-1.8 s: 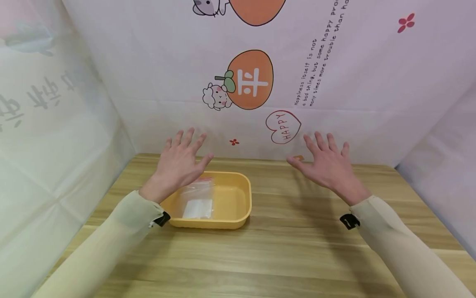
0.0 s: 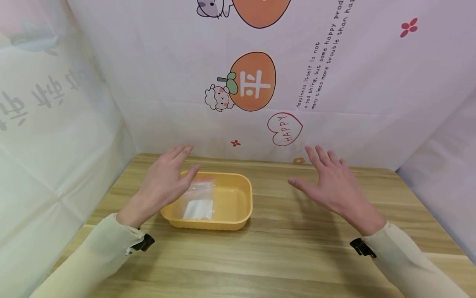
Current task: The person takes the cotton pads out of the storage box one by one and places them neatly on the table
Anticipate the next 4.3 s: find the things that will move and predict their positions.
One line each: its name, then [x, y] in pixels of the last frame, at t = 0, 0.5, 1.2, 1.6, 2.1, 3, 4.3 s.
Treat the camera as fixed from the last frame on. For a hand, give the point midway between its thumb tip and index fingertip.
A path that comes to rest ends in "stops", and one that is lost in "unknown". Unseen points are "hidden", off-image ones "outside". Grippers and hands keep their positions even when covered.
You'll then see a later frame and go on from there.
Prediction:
yellow plastic storage box: [207, 201] [207, 201] [207, 201] [207, 201] [207, 200] [214, 202] [226, 202]
left hand: [201, 156] [190, 165] [175, 191] [171, 199] [172, 200] [179, 202] [191, 201]
right hand: [304, 163] [298, 172] [289, 190] [281, 197] [277, 205] unknown

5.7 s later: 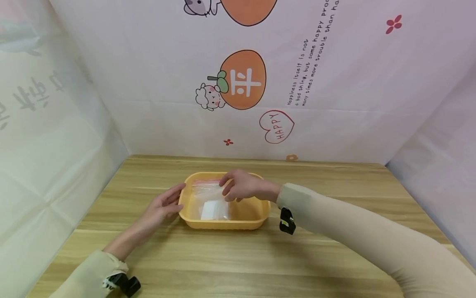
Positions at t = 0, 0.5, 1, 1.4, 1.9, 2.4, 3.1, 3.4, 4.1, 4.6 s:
clear zip bag with white cotton pad: [211, 200] [211, 200] [211, 200] [210, 193] [213, 190] [234, 180] [265, 166] [278, 167] [289, 182] [290, 190]
left hand: [189, 194] [188, 196] [189, 195] [191, 197] [191, 203] stops
right hand: [228, 193] [220, 193] [209, 192] [214, 189] [220, 184] [236, 174] [273, 159] [286, 159] [298, 174] [297, 181]

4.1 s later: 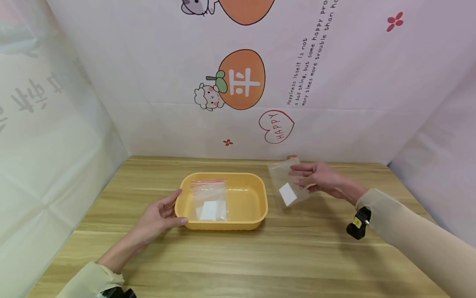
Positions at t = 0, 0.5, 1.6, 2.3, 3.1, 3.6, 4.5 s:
clear zip bag with white cotton pad: [289, 183] [290, 191] [286, 193] [287, 193] [286, 194] [282, 181] [282, 181]
right hand: [298, 174] [297, 181] [294, 186] [297, 188] [298, 187] [294, 188] [253, 195]

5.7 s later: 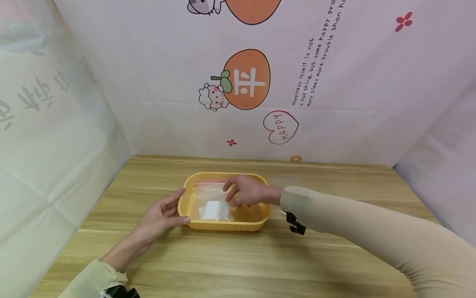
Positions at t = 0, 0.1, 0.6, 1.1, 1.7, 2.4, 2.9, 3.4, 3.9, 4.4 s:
clear zip bag with white cotton pad: [212, 200] [212, 200] [212, 200] [212, 201] [212, 198] [217, 188] [235, 181] [257, 174] [280, 183] [297, 196]
right hand: [232, 199] [232, 199] [224, 194] [209, 194] [212, 193] [224, 188] [238, 180] [259, 174] [284, 181] [305, 194]

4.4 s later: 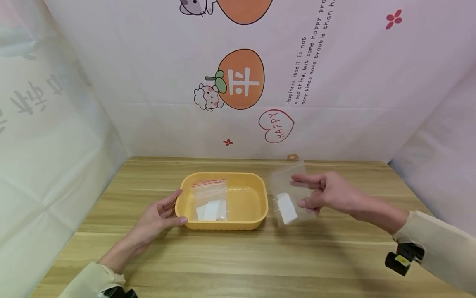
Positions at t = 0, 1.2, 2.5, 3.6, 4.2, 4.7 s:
clear zip bag with white cotton pad: [292, 194] [297, 238] stops
right hand: [300, 191] [305, 230] [309, 235] [312, 236] [313, 235] [312, 226]

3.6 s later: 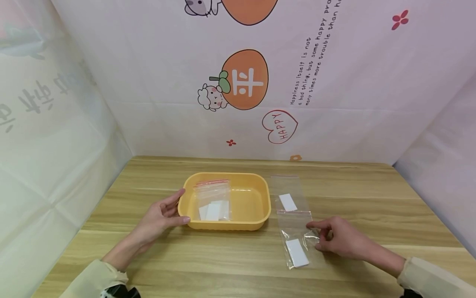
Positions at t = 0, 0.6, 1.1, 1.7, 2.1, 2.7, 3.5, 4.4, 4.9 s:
right hand: [315, 237] [316, 236] [315, 228] [299, 207] [282, 198] [253, 192] [232, 192] [221, 195] [214, 197]

